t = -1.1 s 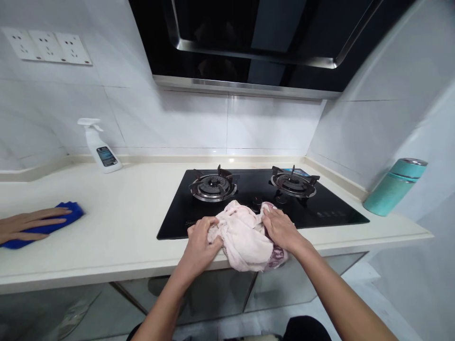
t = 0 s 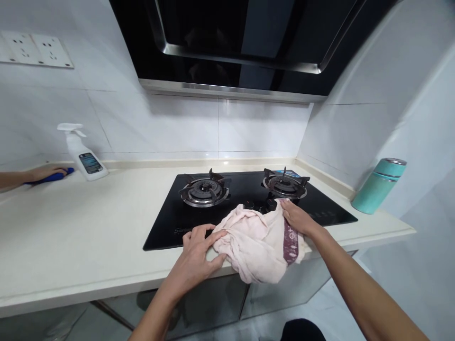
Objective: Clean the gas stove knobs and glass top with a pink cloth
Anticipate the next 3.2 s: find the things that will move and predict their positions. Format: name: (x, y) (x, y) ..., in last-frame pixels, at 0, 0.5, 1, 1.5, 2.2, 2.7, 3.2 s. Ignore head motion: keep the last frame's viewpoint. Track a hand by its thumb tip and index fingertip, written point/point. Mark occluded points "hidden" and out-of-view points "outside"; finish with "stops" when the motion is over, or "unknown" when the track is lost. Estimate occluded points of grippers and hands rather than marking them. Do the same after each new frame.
pink cloth: (257, 242) (259, 242) (240, 247) (222, 250) (221, 251) (216, 240) (250, 193)
left hand: (219, 254)/(227, 235) (220, 251)/(225, 234) (216, 246)/(217, 238) (201, 237)/(203, 230) (192, 233)/(190, 235) (183, 230)/(183, 229) (195, 232)/(198, 243)
right hand: (282, 212)/(277, 203) (269, 206)/(261, 200) (251, 238)/(257, 220) (227, 233)/(223, 222) (234, 226)/(233, 208) (226, 219)/(220, 212) (249, 198)/(255, 198)

